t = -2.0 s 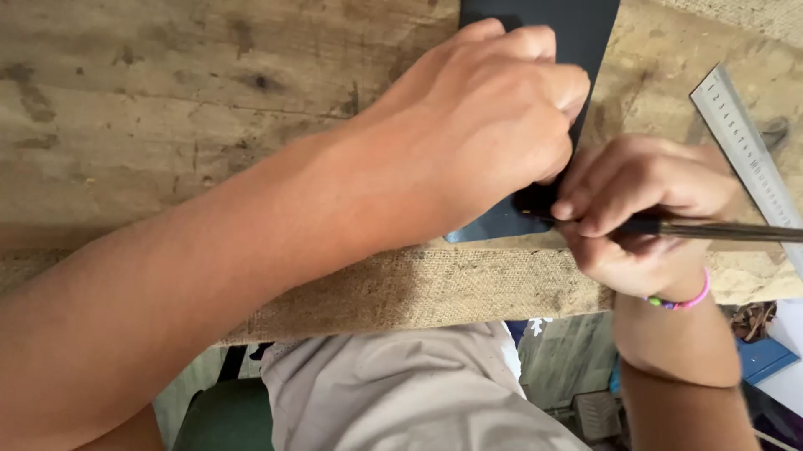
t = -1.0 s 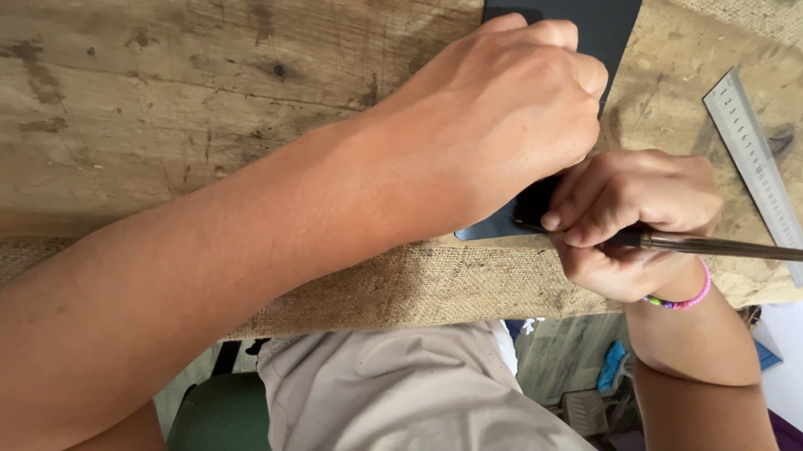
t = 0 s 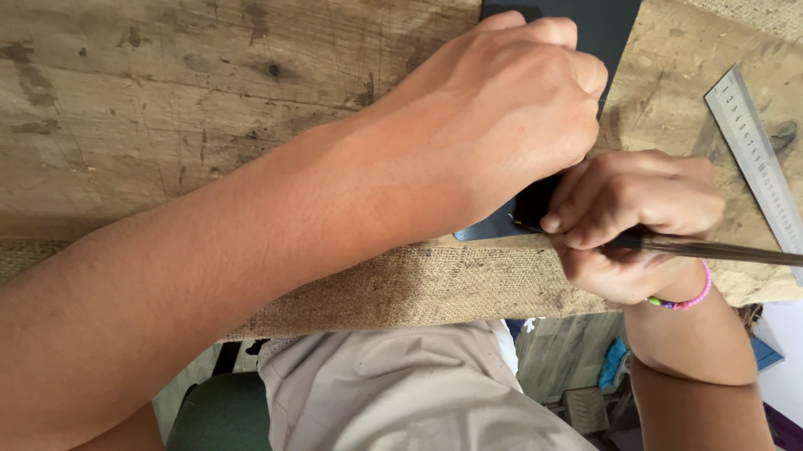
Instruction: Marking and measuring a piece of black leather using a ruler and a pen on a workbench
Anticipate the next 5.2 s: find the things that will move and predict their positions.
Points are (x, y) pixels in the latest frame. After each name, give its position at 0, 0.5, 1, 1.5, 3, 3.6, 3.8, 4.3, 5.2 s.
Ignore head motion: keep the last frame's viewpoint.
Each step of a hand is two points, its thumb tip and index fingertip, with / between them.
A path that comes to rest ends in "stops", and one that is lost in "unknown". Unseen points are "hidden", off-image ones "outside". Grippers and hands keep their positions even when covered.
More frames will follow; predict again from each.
black and gold pen: (671, 243) (668, 266) (668, 261) (664, 266) (635, 226) (628, 229) (629, 233) (670, 288) (624, 316)
left hand: (546, 158)/(518, 168) (537, 154)/(512, 178) (530, 156)/(513, 178) (540, 158)/(516, 177) (528, 116)/(530, 133) (542, 135)/(523, 144) (535, 134)/(517, 146) (488, 130)/(509, 140) (537, 143)/(514, 153)
right hand: (553, 199)/(574, 248) (550, 221)/(574, 258) (546, 213)/(578, 254) (544, 227)/(573, 259) (510, 203)/(532, 238) (511, 197)/(533, 238) (510, 200)/(535, 243) (576, 261)/(602, 261) (521, 242)/(550, 273)

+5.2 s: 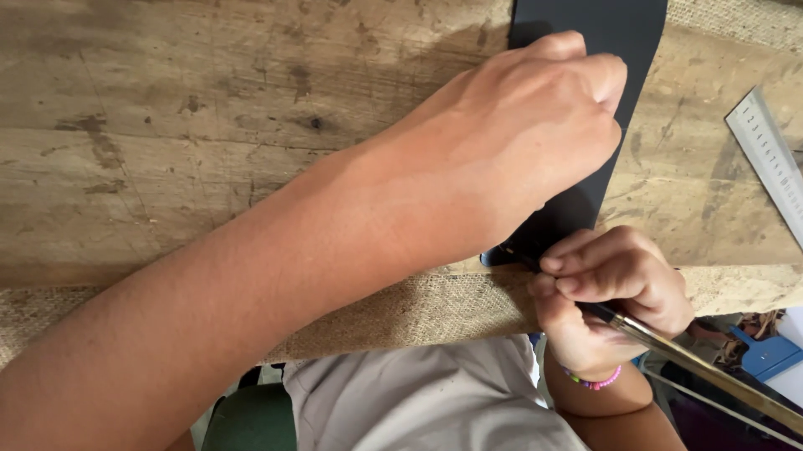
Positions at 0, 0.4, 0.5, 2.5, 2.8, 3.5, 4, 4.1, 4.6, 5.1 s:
steel ruler: (780, 175) (780, 175) (780, 175) hidden (679, 125) (687, 130) (651, 133) (649, 134) (652, 129) (659, 128)
black and gold pen: (652, 338) (650, 337) (647, 337) hidden (763, 241) (712, 191) (699, 195) (697, 195) (699, 194) (707, 187)
left hand: (557, 166)/(535, 177) (566, 165)/(532, 178) (566, 170)/(540, 176) (515, 161)/(598, 155) (561, 234)/(596, 163) (564, 211)/(537, 168) (547, 196)/(522, 158) (545, 199)/(522, 157) (544, 201)/(521, 160) (541, 199)/(528, 154)

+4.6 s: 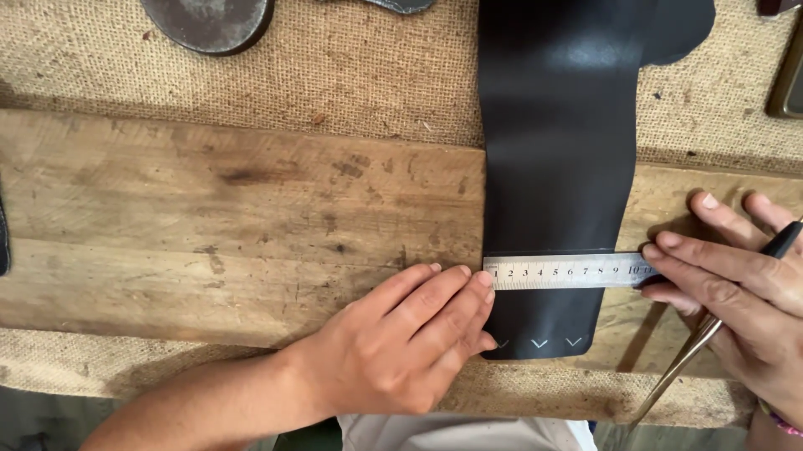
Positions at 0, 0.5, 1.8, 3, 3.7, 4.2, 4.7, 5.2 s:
steel ruler: (637, 268) (645, 267) (601, 282) (648, 283) (660, 283) (595, 284) (580, 283) (557, 285)
black and gold pen: (709, 326) (712, 322) (751, 274) (764, 230) (770, 235) (704, 246) (695, 258) (692, 314)
left hand: (499, 342)/(491, 300) (504, 336)/(498, 295) (487, 326)/(510, 298) (483, 329)/(508, 296) (483, 320)/(511, 295) (483, 320)/(509, 295) (481, 316)/(507, 294) (486, 322)/(507, 297)
right hand: (654, 289)/(655, 248) (646, 293)/(643, 249) (596, 275)/(629, 265) (634, 228)/(687, 209) (692, 237)/(654, 196) (600, 257)/(586, 242) (591, 264)/(584, 252) (571, 287)/(575, 273)

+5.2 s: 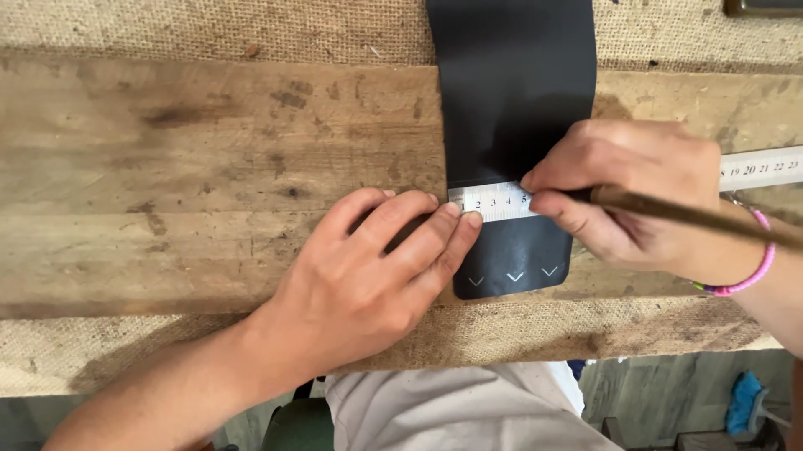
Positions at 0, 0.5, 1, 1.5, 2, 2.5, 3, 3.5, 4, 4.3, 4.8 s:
steel ruler: (521, 199) (581, 200) (708, 183) (702, 181) (703, 182) (700, 182) (533, 203) (516, 204) (516, 204) (517, 205) (702, 198)
black and gold pen: (659, 209) (712, 81) (653, 140) (639, 144) (640, 142) (637, 142) (642, 145) (629, 145) (626, 149) (627, 152) (703, 177)
right hand: (535, 201)/(540, 191) (612, 126)/(585, 134) (507, 178)/(505, 175) (504, 173)/(501, 170) (507, 170)/(500, 170) (506, 167)/(499, 167) (533, 165)/(524, 155) (513, 169)/(511, 167) (508, 170)/(508, 168) (507, 171)/(509, 170) (498, 194)/(499, 193)

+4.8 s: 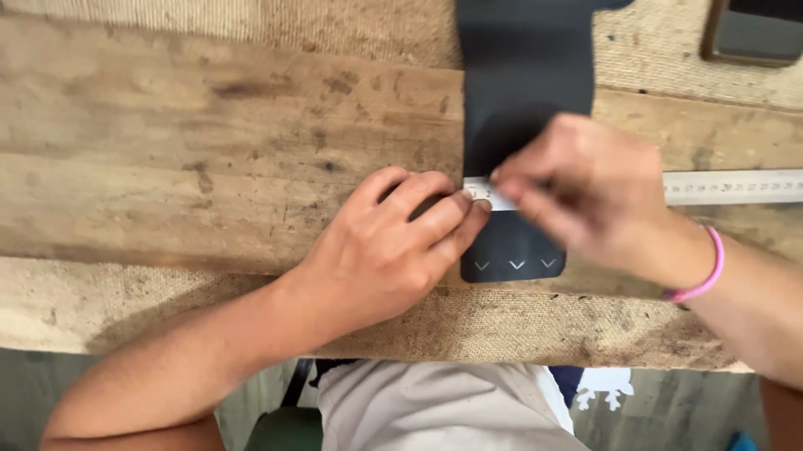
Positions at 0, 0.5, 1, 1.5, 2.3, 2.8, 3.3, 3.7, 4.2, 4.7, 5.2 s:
long black leather strip: (527, 85) (527, 85) (527, 85) (527, 85) (527, 85) (527, 85) (527, 85) (527, 85) (527, 85) (527, 85) outside
steel ruler: (671, 188) (653, 184) (637, 176) (632, 177) (616, 178) (626, 178) (611, 182) (608, 180) (574, 184) (692, 201) (679, 328)
black and gold pen: (676, 183) (729, 209) (682, 208) (684, 210) (709, 147) (719, 140) (706, 149) (704, 147) (702, 255) (704, 249) (716, 367)
left hand: (460, 223)/(483, 205) (460, 223)/(489, 204) (466, 218)/(492, 202) (465, 221)/(492, 202) (470, 216)/(490, 201) (468, 215)/(490, 201) (467, 214)/(489, 201) (468, 215)/(489, 201) (463, 218)/(486, 204) (453, 225)/(486, 217) outside
right hand: (505, 183)/(505, 183) (665, 160)/(668, 181) (613, 209)/(642, 191) (620, 226)/(639, 191) (626, 169)/(594, 160) (638, 158)/(608, 165) (625, 165)/(596, 168) (625, 166)/(593, 165) (578, 211)/(573, 199) (660, 233)/(685, 172) (718, 333)/(709, 325)

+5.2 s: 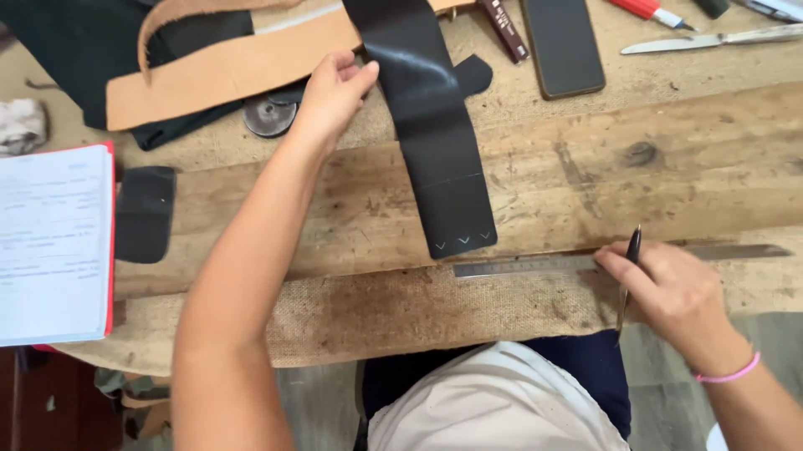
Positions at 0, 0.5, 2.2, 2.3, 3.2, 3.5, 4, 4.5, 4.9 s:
long black leather strip: (420, 88) (427, 84) (390, 159) stops
steel ruler: (590, 262) (457, 284) (638, 239) (625, 231) (589, 224) (594, 222) (593, 222) (591, 221) (609, 256)
black and gold pen: (626, 282) (500, 308) (680, 244) (671, 244) (647, 261) (644, 259) (642, 260) (639, 261) (659, 274)
left hand: (374, 64)/(356, 56) (389, 45)/(381, 51) (283, 292)/(291, 266) (455, 296)/(446, 272) (503, 260)/(491, 234) (501, 257)/(491, 233) (500, 258)/(490, 234) (499, 255)/(490, 234) (496, 261)/(487, 241)
right hand: (616, 257)/(605, 251) (486, 264)/(482, 275) (646, 264)/(647, 225) (637, 258)/(635, 224) (645, 251)/(606, 240) (641, 248)/(604, 240) (633, 253)/(604, 242) (637, 247)/(602, 242) (635, 269)/(621, 261)

